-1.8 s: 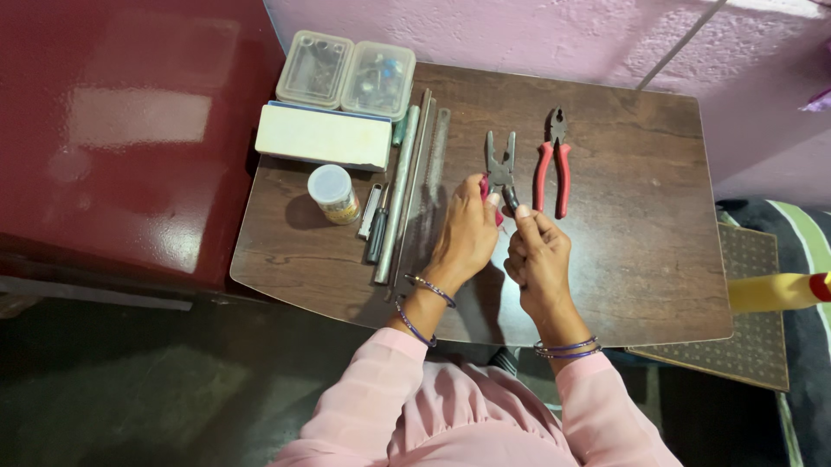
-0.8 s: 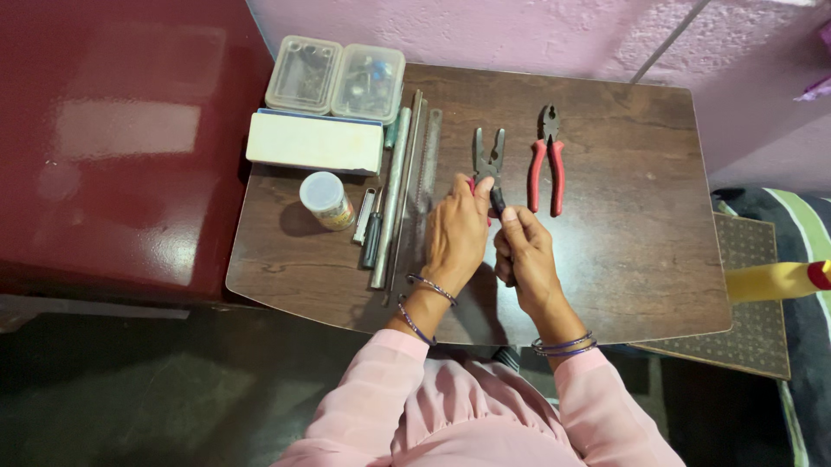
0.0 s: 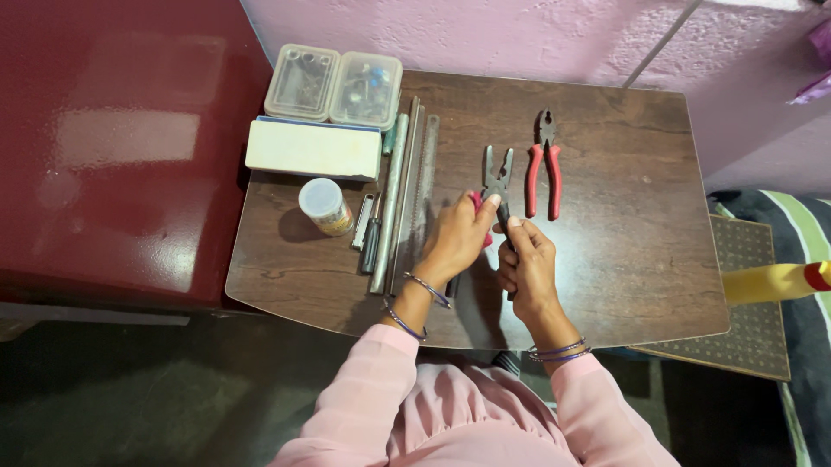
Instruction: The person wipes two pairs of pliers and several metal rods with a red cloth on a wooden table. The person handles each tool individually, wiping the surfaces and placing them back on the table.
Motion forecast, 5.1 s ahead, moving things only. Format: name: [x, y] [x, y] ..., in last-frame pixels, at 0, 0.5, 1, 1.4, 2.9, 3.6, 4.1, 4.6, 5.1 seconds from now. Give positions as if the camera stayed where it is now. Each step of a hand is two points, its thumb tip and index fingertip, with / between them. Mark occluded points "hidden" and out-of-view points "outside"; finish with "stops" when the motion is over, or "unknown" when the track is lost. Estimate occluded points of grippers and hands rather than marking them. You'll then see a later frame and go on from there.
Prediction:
black-handled pliers: [495, 204] [495, 201] [514, 211] [502, 213] [488, 225] stops
red cloth: [478, 205] [475, 215] [483, 265] [467, 276] [465, 182] [467, 194] [456, 184] [465, 177] [472, 180]
left hand: [497, 197]/[482, 218] [489, 206]/[490, 211] [504, 255]/[493, 257] [465, 271]/[482, 269] [466, 206]/[489, 192] [466, 222]/[489, 198] [450, 176]/[461, 158] [453, 194]/[471, 171] [469, 190]/[480, 176]
right hand: [514, 220]/[498, 231] [515, 215]/[500, 227] [527, 224]/[504, 228] [498, 230]/[496, 220] [484, 247]/[505, 218] stops

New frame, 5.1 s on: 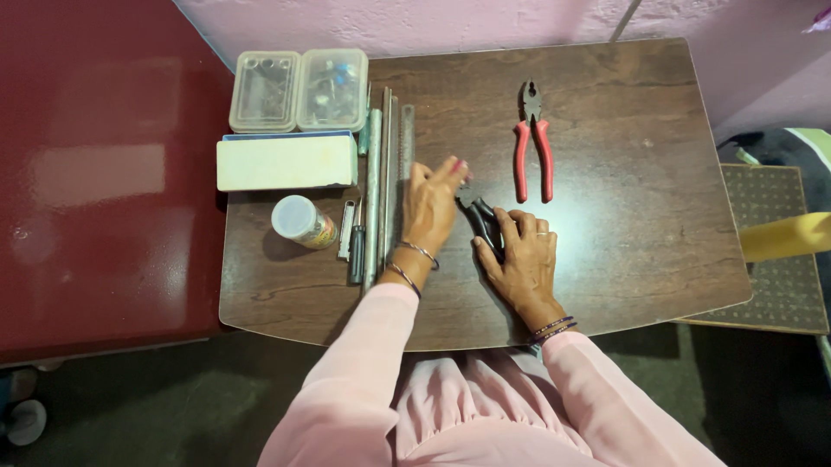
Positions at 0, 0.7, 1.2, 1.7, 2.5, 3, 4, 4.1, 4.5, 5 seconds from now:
black-handled pliers: [479, 215] [480, 214] [473, 209] [465, 209] [452, 216] [468, 215] stops
red cloth: [460, 169] [463, 174] [438, 160] [435, 171] [426, 160] [439, 171] [438, 176] [433, 173] [444, 180] [431, 178]
left hand: [457, 180]/[467, 162] [456, 192]/[471, 173] [437, 174]/[443, 160] [426, 191]/[452, 173] [410, 173]/[430, 147] [443, 180]/[452, 161] [433, 190]/[453, 165] [433, 183]/[449, 159] [444, 198]/[459, 177] [435, 202]/[437, 167]
right hand: [478, 241]/[496, 208] [479, 242]/[497, 208] [482, 249]/[507, 213] [479, 249]/[496, 217] [470, 254]/[457, 231] [479, 243]/[492, 209] stops

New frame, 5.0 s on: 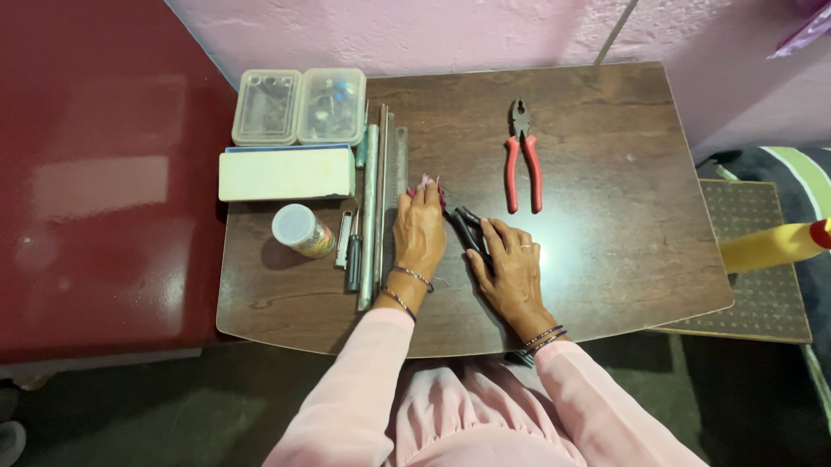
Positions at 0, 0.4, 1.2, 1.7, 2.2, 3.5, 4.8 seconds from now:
black-handled pliers: [464, 223] [464, 221] [544, 154] [549, 145] [518, 132] [502, 131] [502, 131]
red cloth: [427, 189] [450, 217] [429, 221] stops
red-handled pliers: [522, 150] [522, 150] [525, 144] [526, 139] [498, 136] [476, 137] [476, 137]
small jar with white lid: [303, 230] [303, 230] [303, 230] [303, 230] [303, 230] [292, 206] [411, 85]
left hand: [431, 211]/[433, 178] [447, 225]/[453, 215] [514, 194]/[507, 159] [546, 192]/[540, 146] [520, 186]/[511, 140] [325, 216]/[290, 185] [381, 86]/[359, 53]
right hand: [470, 253]/[484, 219] [472, 255]/[486, 218] [545, 191]/[565, 162] [547, 181]/[568, 152] [523, 169]/[534, 137] [375, 219]/[360, 190] [399, 108]/[421, 85]

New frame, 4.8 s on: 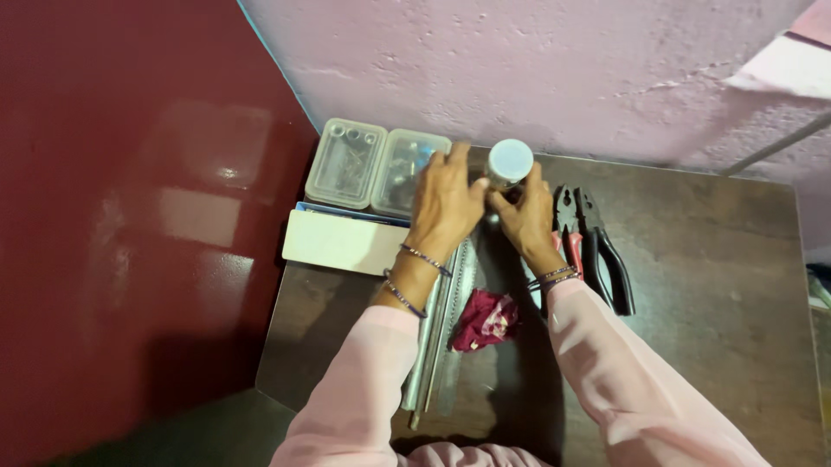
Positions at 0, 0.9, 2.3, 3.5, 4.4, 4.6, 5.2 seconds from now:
thick silver pipe: [426, 335] [449, 209] [361, 346] [366, 322] [358, 336] [355, 341] [347, 385]
brown metal rod: [435, 337] [462, 200] [377, 344] [373, 323] [366, 332] stops
thin steel rod: [443, 330] [469, 203] hidden [385, 338] [362, 348] [358, 352] [363, 368]
serrated steel saw blade: [454, 324] hidden [418, 363] [356, 366] [337, 375] [337, 381] [335, 403]
black-handled screwdriver: hidden hidden [329, 338] [366, 285] [334, 295] stops
green tester screwdriver: hidden hidden [450, 271] [427, 296] [427, 314] [427, 319] hidden
small silver cutter: [404, 315] [404, 315] [358, 310] [384, 287] [371, 290] stops
left hand: [482, 182]/[465, 144] [470, 265]/[459, 221] [434, 342]/[439, 291] [385, 331]/[393, 289] [441, 351]/[449, 313] [439, 353]/[446, 318] [434, 340]/[438, 328]
right hand: [489, 193]/[519, 174] [474, 244]/[478, 216] [489, 305]/[504, 267] [457, 338]/[463, 309] [463, 354]/[466, 320] [467, 357]/[465, 323] [506, 333]/[502, 314]

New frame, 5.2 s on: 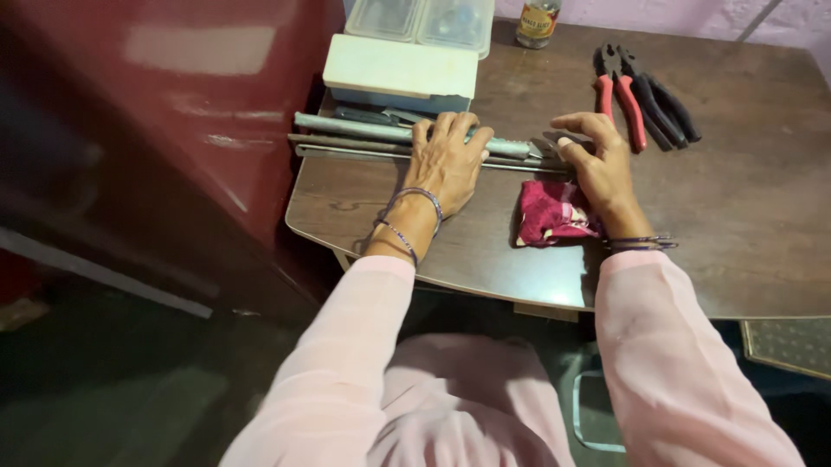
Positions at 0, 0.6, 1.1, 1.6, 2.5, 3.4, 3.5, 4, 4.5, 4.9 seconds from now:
thick silver pipe: [410, 137] [422, 137] [464, 130] [573, 86] [577, 103] [578, 110] [579, 112] [577, 109] [593, 102] [593, 102]
brown metal rod: [410, 150] [417, 154] [419, 156] [419, 156] [419, 156] [423, 154] [424, 156] [439, 142] outside outside
thin steel rod: [415, 158] [416, 167] [437, 187] stops
serrated steel saw blade: [396, 158] [397, 167] [403, 184] stops
flat grey metal strip: hidden hidden [399, 149] [399, 149] [434, 151] [427, 155] [430, 157] [432, 138] [479, 35] outside
left hand: [485, 154]/[489, 137] [484, 147]/[498, 138] [512, 162]/[511, 109] [495, 161]/[496, 145] [489, 175]/[487, 141] [483, 163]/[494, 151] [479, 161]/[498, 148] [491, 134]/[511, 116] [529, 14]/outside outside
right hand: [560, 145]/[555, 125] [569, 139]/[564, 134] [593, 149]/[586, 148] [690, 147]/[661, 159] [665, 150]/[661, 154] [627, 166]/[623, 154] [621, 169]/[621, 155] [615, 160]/[616, 150] [486, 112]/[479, 77] [412, 86]/[404, 66]

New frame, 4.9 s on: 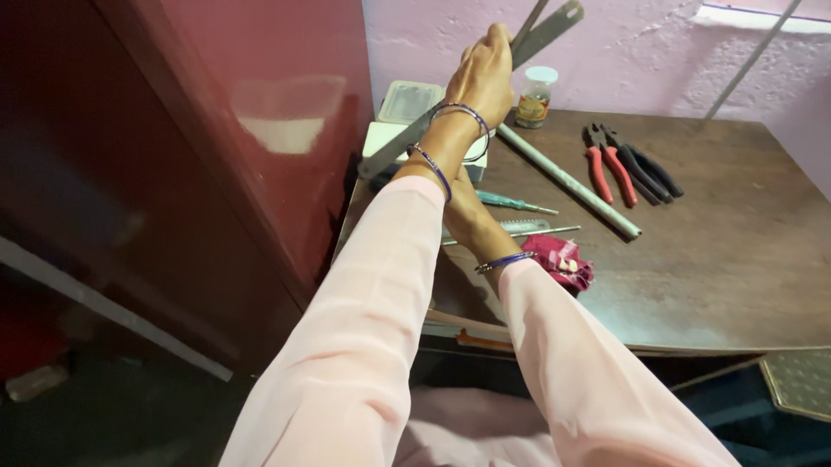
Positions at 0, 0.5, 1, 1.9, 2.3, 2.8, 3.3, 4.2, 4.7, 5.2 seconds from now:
brown metal rod: [504, 58] [440, 124] [435, 146] [412, 139] [405, 140] [412, 138] [401, 125] [409, 119] stops
thin steel rod: [461, 240] [461, 240] [461, 240] [461, 240] [461, 240] [461, 240] [461, 240] [456, 244] [458, 242] [470, 215]
serrated steel saw blade: [517, 227] [517, 227] [517, 227] [517, 227] [517, 227] [517, 227] [389, 259] [421, 269] [434, 260] [445, 234]
flat grey metal strip: [470, 91] [448, 72] [408, 132] [397, 111] [389, 93] [400, 112] [391, 115] [397, 128] stops
left hand: [492, 72]/[499, 44] [442, 55]/[440, 44] [400, 129]/[402, 116] [396, 128]/[395, 112] [405, 131]/[406, 112] [400, 155]/[397, 135] [404, 167]/[412, 154] [437, 240]/[440, 213] [433, 243]/[449, 207] [433, 208]/[438, 206]
right hand: [423, 168]/[415, 155] [418, 141]/[416, 148] [418, 149]/[413, 159] [407, 142]/[427, 131] [420, 140]/[441, 140] [427, 197]/[435, 193] [442, 240]/[437, 216] [469, 235]/[444, 214] [471, 239]/[457, 223] [478, 208]/[465, 190]

